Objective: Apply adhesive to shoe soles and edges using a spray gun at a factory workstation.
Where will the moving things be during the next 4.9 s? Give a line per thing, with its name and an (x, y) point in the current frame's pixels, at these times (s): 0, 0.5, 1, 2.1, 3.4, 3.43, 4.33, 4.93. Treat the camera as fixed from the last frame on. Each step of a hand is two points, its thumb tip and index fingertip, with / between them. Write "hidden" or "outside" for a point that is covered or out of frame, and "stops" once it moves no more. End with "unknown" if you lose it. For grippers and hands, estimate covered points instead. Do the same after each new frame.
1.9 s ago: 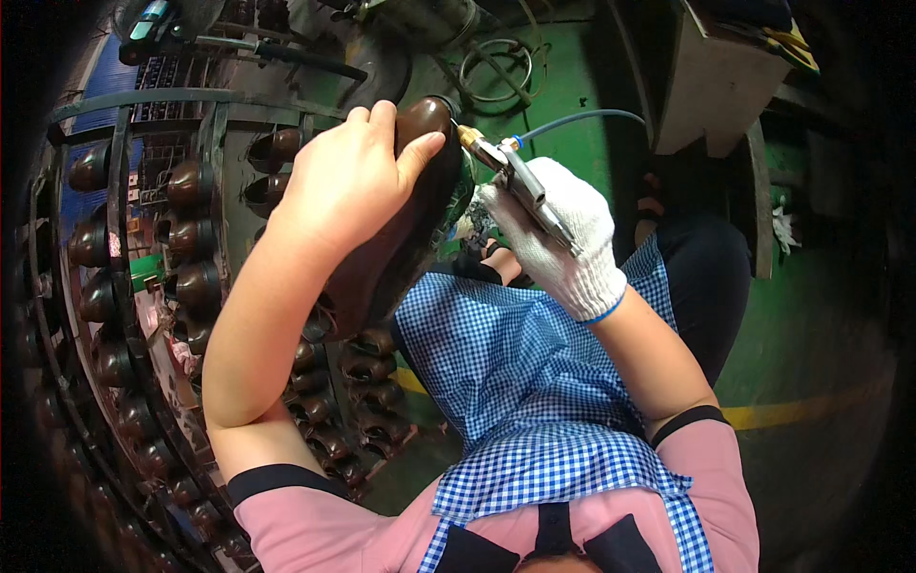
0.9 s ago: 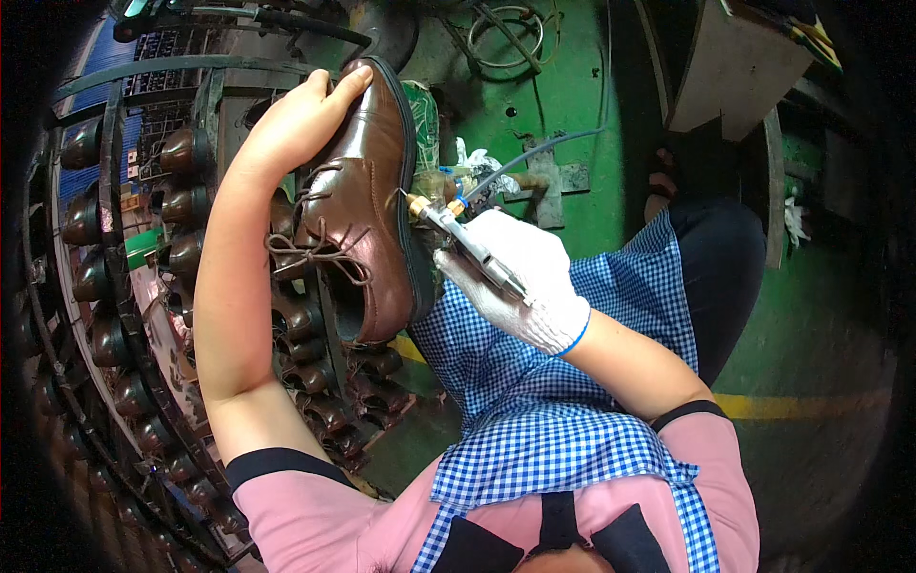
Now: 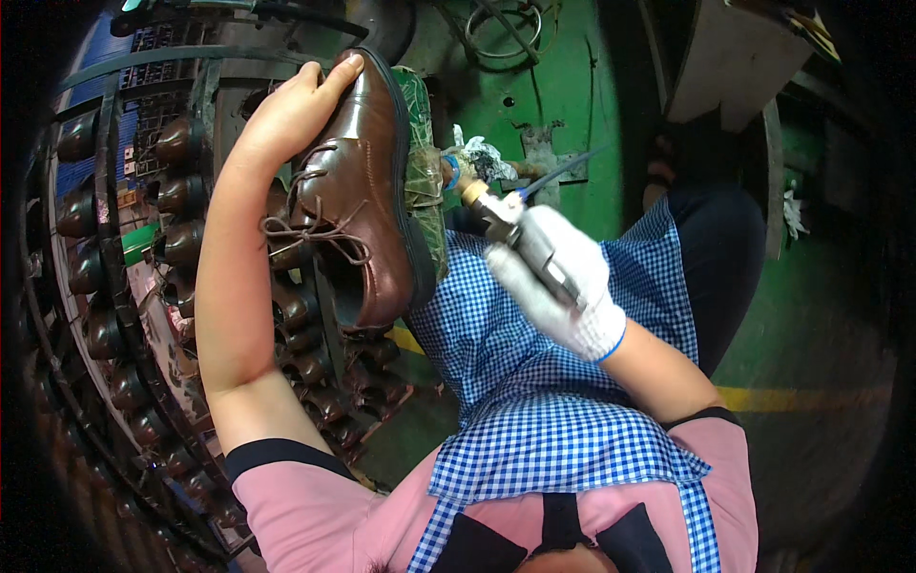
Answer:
brown leather lace-up shoe: (361, 192) (367, 172) (359, 185) (379, 271) (360, 255) stops
metal adhesive spray gun with hose: (521, 238) (511, 213) (522, 208) (557, 206) (512, 196) (504, 195) (425, 145) (416, 120)
left hand: (355, 59)/(317, 82) (381, 121)/(341, 90) (316, 281)/(317, 250) (336, 296)/(384, 246) (322, 298)/(359, 247) (322, 297)/(358, 247) (328, 301)/(368, 250) (332, 301)/(376, 246)
right hand: (488, 260)/(507, 245) (492, 223)/(505, 207) (498, 223)/(507, 217) (525, 204)/(531, 209) (471, 218)/(465, 189) (468, 217)/(462, 187) (393, 180)/(384, 150) (385, 157)/(389, 145)

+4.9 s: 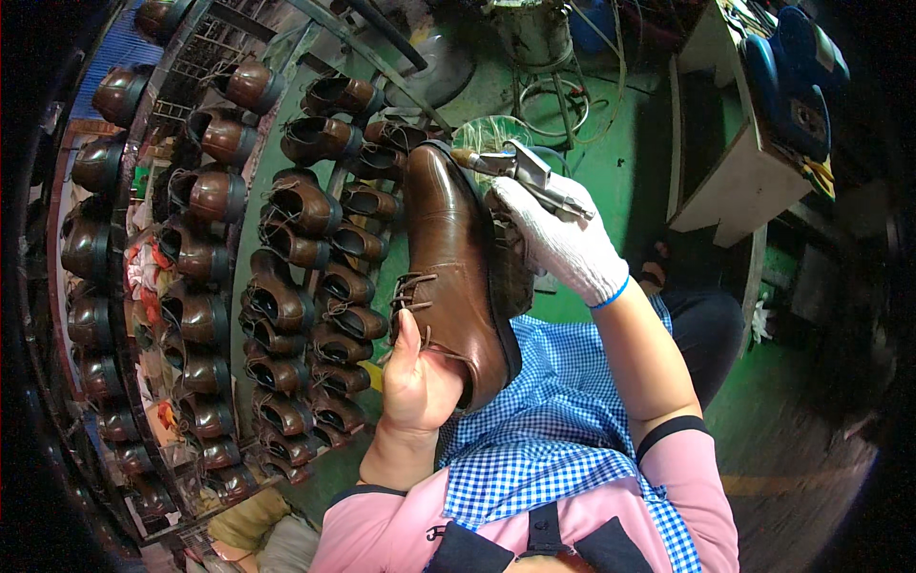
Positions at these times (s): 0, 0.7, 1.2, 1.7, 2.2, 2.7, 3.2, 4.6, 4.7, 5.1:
brown leather lace-up shoe: (455, 272) (456, 274) (454, 279) (444, 284) (465, 307) (450, 286) (432, 295) hidden hidden (456, 359)
metal adhesive spray gun with hose: (525, 175) (533, 193) (548, 275) (588, 268) (586, 280) (645, 322) (639, 326) (581, 339) stops
left hand: (395, 312)/(442, 272) (392, 310)/(442, 273) (382, 310)/(432, 273) (348, 306)/(405, 269) (426, 360)/(428, 318) (395, 334)/(399, 290) (402, 358)/(393, 308) unknown
right hand: (493, 196)/(487, 186) (499, 208)/(494, 190) (520, 294)/(533, 288) (561, 278)/(563, 257) (556, 287)/(552, 273) (629, 325)/(614, 300) (623, 337)/(607, 307) (567, 369)/(565, 339) stops

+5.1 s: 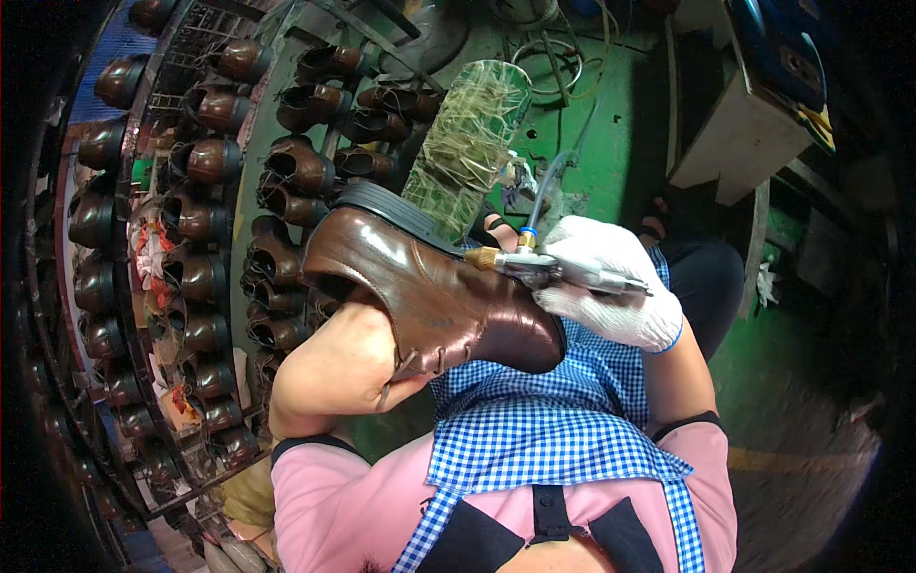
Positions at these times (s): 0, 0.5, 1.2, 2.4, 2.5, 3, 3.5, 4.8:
brown leather lace-up shoe: (429, 289) (417, 309) (266, 370) (179, 480) (176, 478) (173, 494) stops
brown leather lace-up shoe: hidden hidden hidden (217, 461) (217, 461) (217, 461) (217, 461) (231, 438)
metal adhesive spray gun with hose: (551, 268) (581, 203) (602, 187) (617, 169) (619, 170) (625, 168) (639, 164) (621, 189)
left hand: (443, 359)/(485, 318) (407, 380)/(414, 324) (315, 418)/(285, 380) (143, 453)/(147, 449) (139, 442)/(142, 433) (157, 441)/(149, 444) (166, 465)/(163, 470) (248, 442)/(233, 447)
right hand: (539, 301)/(535, 262) (567, 209)/(567, 187) (587, 198)/(582, 174) (603, 176)/(609, 142) (605, 178)/(611, 149) (606, 174)/(600, 145) (624, 168)/(618, 148) (605, 191)/(605, 163)

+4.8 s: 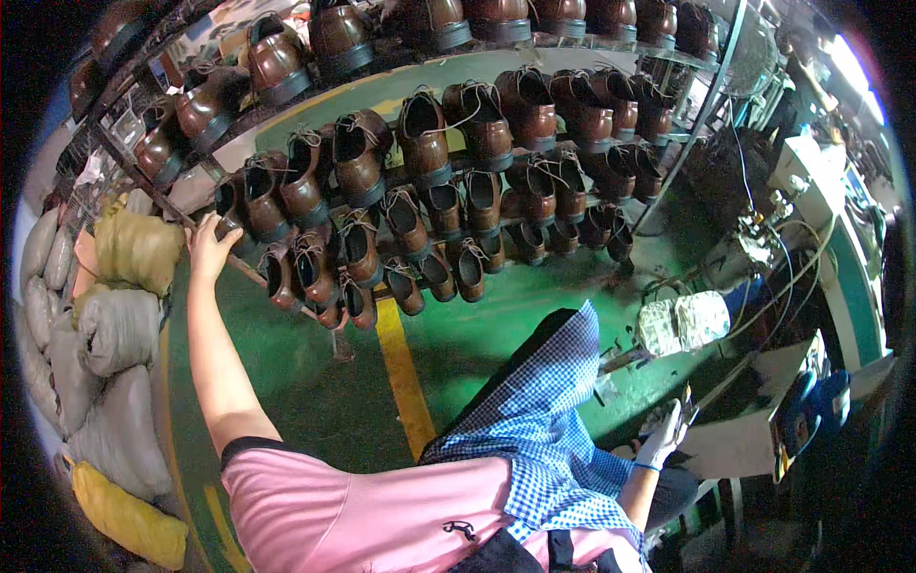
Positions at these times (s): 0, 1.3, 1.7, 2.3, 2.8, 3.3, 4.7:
brown leather lace-up shoe: (235, 209) (606, 277) (702, 317) (701, 314) (708, 323) stops
metal adhesive spray gun with hose: (684, 410) (681, 379) (681, 369) (651, 389) (626, 386) (667, 407) (668, 393)
left hand: (236, 234)/(216, 215) (562, 353)/(556, 310) (647, 352)/(655, 339) (633, 359)/(657, 371) (645, 354)/(662, 366) stops
right hand: (679, 403)/(688, 391) (680, 363)/(697, 358) (668, 355)/(694, 348) (646, 383)/(653, 377) (625, 378)/(624, 378) (663, 402)/(657, 399) (663, 384)/(671, 376)

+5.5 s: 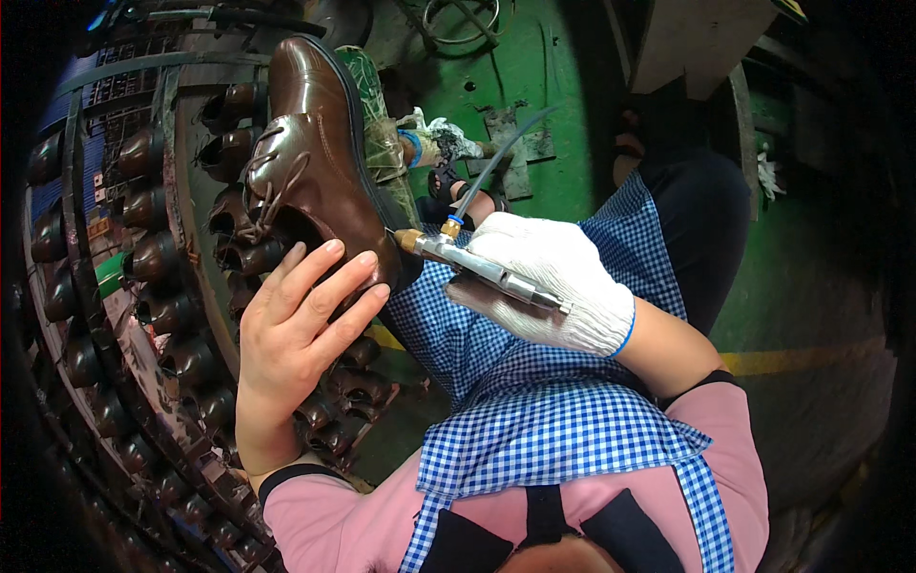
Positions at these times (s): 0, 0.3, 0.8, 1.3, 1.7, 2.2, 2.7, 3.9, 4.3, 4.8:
brown leather lace-up shoe: (318, 165) (321, 171) (336, 169) (350, 157) (395, 125) (353, 148) (329, 158) (326, 174) (324, 158) (329, 179)
metal adhesive spray gun with hose: (475, 266) (496, 276) (529, 267) (558, 241) (568, 184) (494, 79) (453, 81) (447, 194) (451, 195) (478, 215)
tape-wrapped green swivel shoe stand: (376, 140) (375, 142) (373, 130) (365, 113) (399, 116) (431, 119) (408, 125) (392, 102) (398, 98) (373, 104)
left hand: (347, 317)/(375, 288) (352, 308)/(379, 279) (367, 273)/(399, 241) (404, 246)/(417, 166) (410, 152)/(408, 56) (384, 45)/(337, 9) (349, 28)/(297, 25) (303, 22)/(272, 21) (292, 277)/(287, 260) (360, 320)/(353, 300)
right hand: (454, 292)/(463, 268) (478, 301)/(484, 272) (510, 297)/(518, 266) (532, 263)/(542, 239) (528, 201)/(541, 182) (457, 105)/(481, 97) (421, 111)/(440, 96) (425, 216)/(429, 188) (431, 218)/(437, 197) (458, 236)/(469, 220)

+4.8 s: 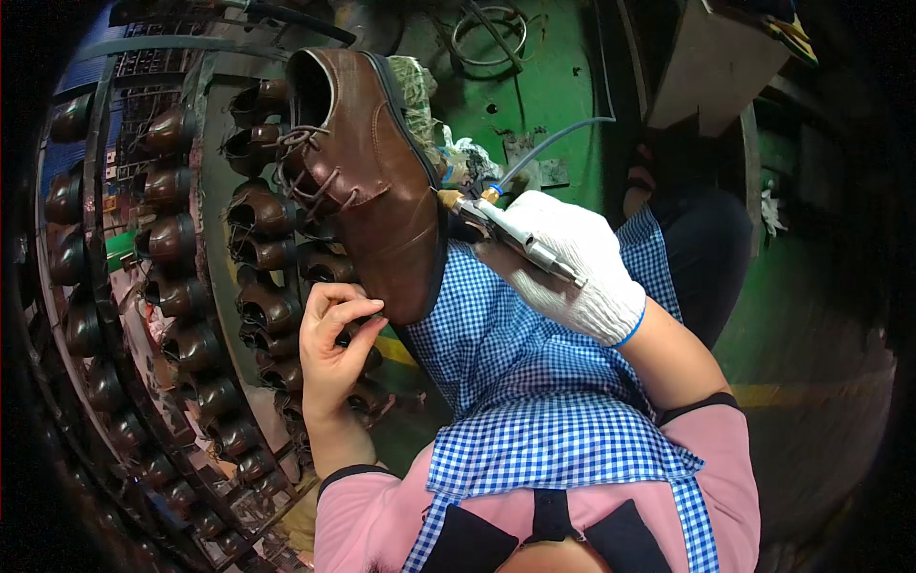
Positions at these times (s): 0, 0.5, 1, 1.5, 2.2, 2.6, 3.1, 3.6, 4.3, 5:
brown leather lace-up shoe: (365, 183) (377, 187) (392, 177) (415, 170) (450, 126) (382, 165) (366, 157) (363, 169) (353, 180) (356, 182)
metal adhesive spray gun with hose: (507, 232) (538, 271) (577, 287) (604, 263) (583, 143) (532, 108) (497, 128) (478, 165) (460, 237) (516, 220)
tape-wrapped green swivel shoe stand: (417, 117) (402, 116) (398, 111) (376, 111) (424, 131) (455, 145) (438, 143) (431, 143) (418, 138) (421, 161)
left hand: (380, 323)/(378, 302) (406, 310)/(410, 292) (424, 281)/(433, 267) (468, 234)/(471, 150) (481, 109)/(446, 54) (450, 58)/(395, 50) (422, 40)/(367, 43) (396, 42)/(340, 51) (357, 51)/(320, 72) (348, 57)/(318, 79)
right hand: (488, 250)/(498, 235) (522, 288)/(532, 266) (559, 304)/(568, 277) (581, 278)/(593, 256) (554, 164)/(563, 141) (499, 124)/(512, 109) (468, 148)/(480, 125) (456, 180)/(467, 162) (447, 251)/(451, 223) (486, 243)/(498, 217)

